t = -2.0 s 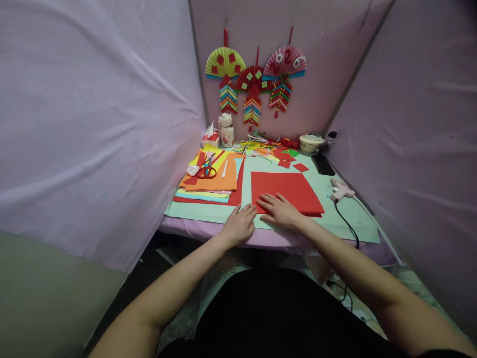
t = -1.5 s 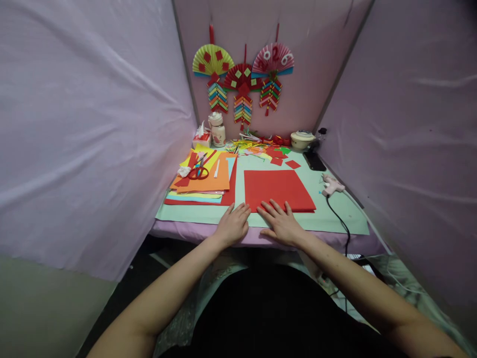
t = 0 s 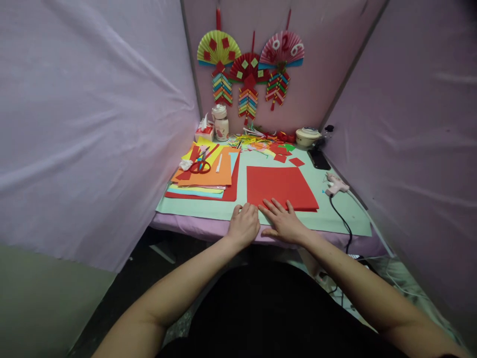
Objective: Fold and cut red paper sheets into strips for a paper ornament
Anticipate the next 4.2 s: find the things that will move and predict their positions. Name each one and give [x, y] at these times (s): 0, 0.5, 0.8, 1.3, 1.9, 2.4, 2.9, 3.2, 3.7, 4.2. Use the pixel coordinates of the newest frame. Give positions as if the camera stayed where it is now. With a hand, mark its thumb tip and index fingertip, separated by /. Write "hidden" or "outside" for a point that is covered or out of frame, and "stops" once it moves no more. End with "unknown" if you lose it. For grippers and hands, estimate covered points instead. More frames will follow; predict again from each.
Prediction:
left hand: [258, 219]/[260, 209] [265, 215]/[261, 203] [276, 213]/[269, 191] [279, 221]/[275, 197] [280, 222]/[274, 197] [281, 223]/[273, 197] [293, 235]/[282, 203] [292, 236]/[282, 204] unknown
right hand: [261, 233]/[259, 207] [261, 232]/[259, 207] [261, 231]/[258, 205] [280, 227]/[281, 200] [281, 227]/[282, 201] unknown

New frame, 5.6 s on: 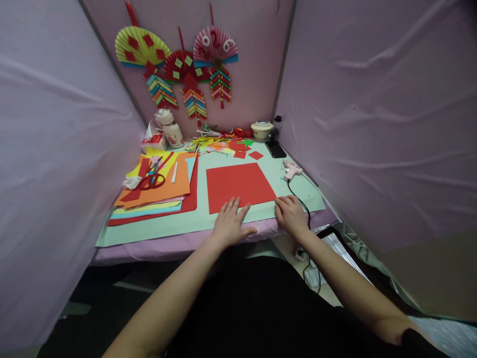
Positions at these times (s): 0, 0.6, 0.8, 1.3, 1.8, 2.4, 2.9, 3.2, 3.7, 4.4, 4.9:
red paper sheet: [239, 186] [235, 195] [234, 195] [229, 208] [256, 234] [253, 234] [246, 247] [245, 260] [238, 265] [238, 266] [230, 244]
left hand: [256, 230]/[249, 204] [245, 222]/[243, 211] [245, 214]/[247, 210] [260, 227]/[263, 220] [248, 227]/[245, 236] [232, 231]/[228, 239] [201, 246]/[203, 253] [194, 254]/[178, 265] [156, 264]/[167, 268] [159, 254]/[162, 261] [227, 232]/[231, 235]
right hand: [278, 205]/[273, 200] [270, 212]/[262, 211] [269, 211]/[263, 210] [281, 220]/[270, 219] [278, 222]/[276, 232] [279, 225]/[288, 233] [297, 237]/[299, 242] [300, 238]/[321, 242] [323, 239]/[313, 243] [314, 234]/[307, 235] [247, 224]/[250, 228]

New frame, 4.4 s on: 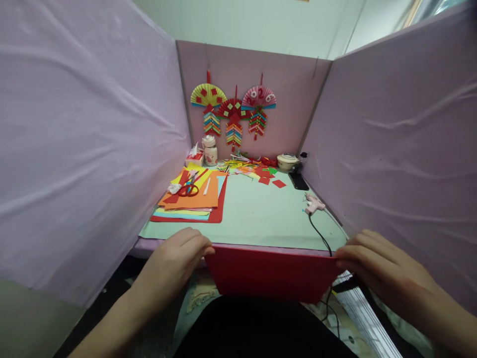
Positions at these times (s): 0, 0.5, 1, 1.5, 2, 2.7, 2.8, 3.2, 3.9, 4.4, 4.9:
red paper sheet: [271, 273] [267, 251] [274, 254] [284, 279] [299, 256] [293, 256] [293, 260] [272, 239] [286, 218] [259, 212] [260, 212]
left hand: [210, 246]/[208, 255] [267, 240]/[268, 245] [259, 244]/[261, 252] [268, 268]/[249, 276] [240, 242]/[240, 251] [229, 248]/[235, 252] [228, 245]/[233, 248] [256, 232]/[258, 237] [237, 220]/[246, 219] [241, 239]/[242, 224] [267, 255]/[258, 223]
right hand: [342, 261]/[335, 262] [283, 238]/[286, 241] [300, 239]/[306, 249] [321, 259]/[327, 271] [353, 231]/[361, 246] [351, 223]/[348, 232] [344, 223]/[342, 233] [282, 207]/[280, 211] [324, 187]/[325, 186] [291, 238]/[290, 223] [253, 246]/[257, 221]

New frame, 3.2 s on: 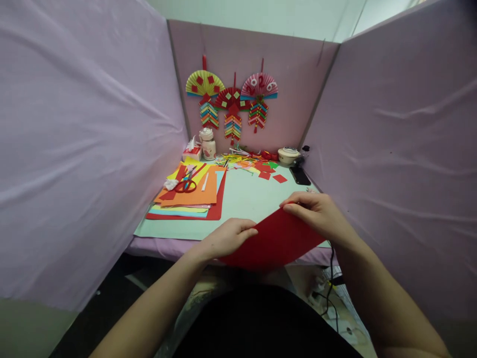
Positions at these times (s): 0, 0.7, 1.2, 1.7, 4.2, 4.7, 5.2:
red paper sheet: [274, 240] [289, 217] [259, 208] [261, 208] [243, 249] [216, 219] hidden
left hand: [257, 232]/[259, 237] [236, 219]/[246, 217] [240, 237]/[242, 221] [268, 253]/[259, 220] [225, 230]/[229, 223] [226, 224]/[232, 225] unknown
right hand: [285, 205]/[283, 209] [332, 184]/[334, 182] [293, 236]/[291, 220] [253, 243]/[257, 218] [293, 225]/[286, 220] unknown

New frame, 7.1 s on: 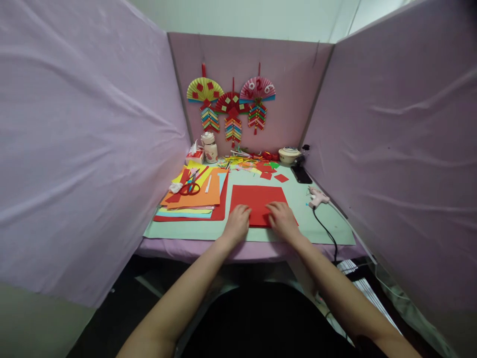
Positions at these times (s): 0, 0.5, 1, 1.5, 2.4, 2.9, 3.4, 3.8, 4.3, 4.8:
red paper sheet: [261, 205] [260, 207] [261, 207] [260, 208] [262, 210] [265, 211] [265, 211] [263, 211] [264, 211] [287, 230]
left hand: [246, 218]/[252, 213] [250, 223]/[255, 218] [248, 225]/[243, 214] [248, 229]/[242, 214] [231, 227]/[241, 218] [225, 219]/[223, 208] [245, 226]/[242, 219] [239, 224]/[238, 221] [233, 222]/[240, 217] [221, 234]/[219, 237]
right hand: [271, 215]/[266, 208] [258, 221]/[255, 217] [283, 223]/[284, 217] [284, 230]/[284, 216] [295, 222]/[293, 216] [291, 220]/[289, 215] [292, 220]/[291, 217] [292, 221]/[291, 216] [301, 220]/[296, 216] [351, 228]/[343, 221]

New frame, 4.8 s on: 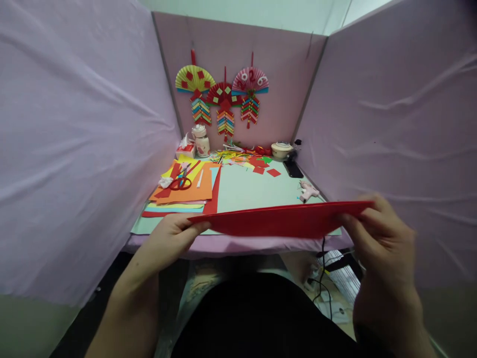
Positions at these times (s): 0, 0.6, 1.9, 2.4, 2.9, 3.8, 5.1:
red paper sheet: [277, 220] [252, 237] [255, 245] [255, 244] [256, 243] [262, 247] [271, 246]
left hand: [212, 225]/[209, 229] [221, 215]/[222, 211] [220, 210]/[226, 213] [226, 217]/[225, 215] [221, 206]/[225, 213] [222, 217]/[221, 223] [263, 230]/[265, 233]
right hand: [338, 216]/[331, 210] [286, 206]/[284, 206] [291, 207]/[293, 213] [292, 212]/[295, 217] [296, 209]/[298, 214] [306, 211]/[308, 215] [292, 224]/[292, 229]

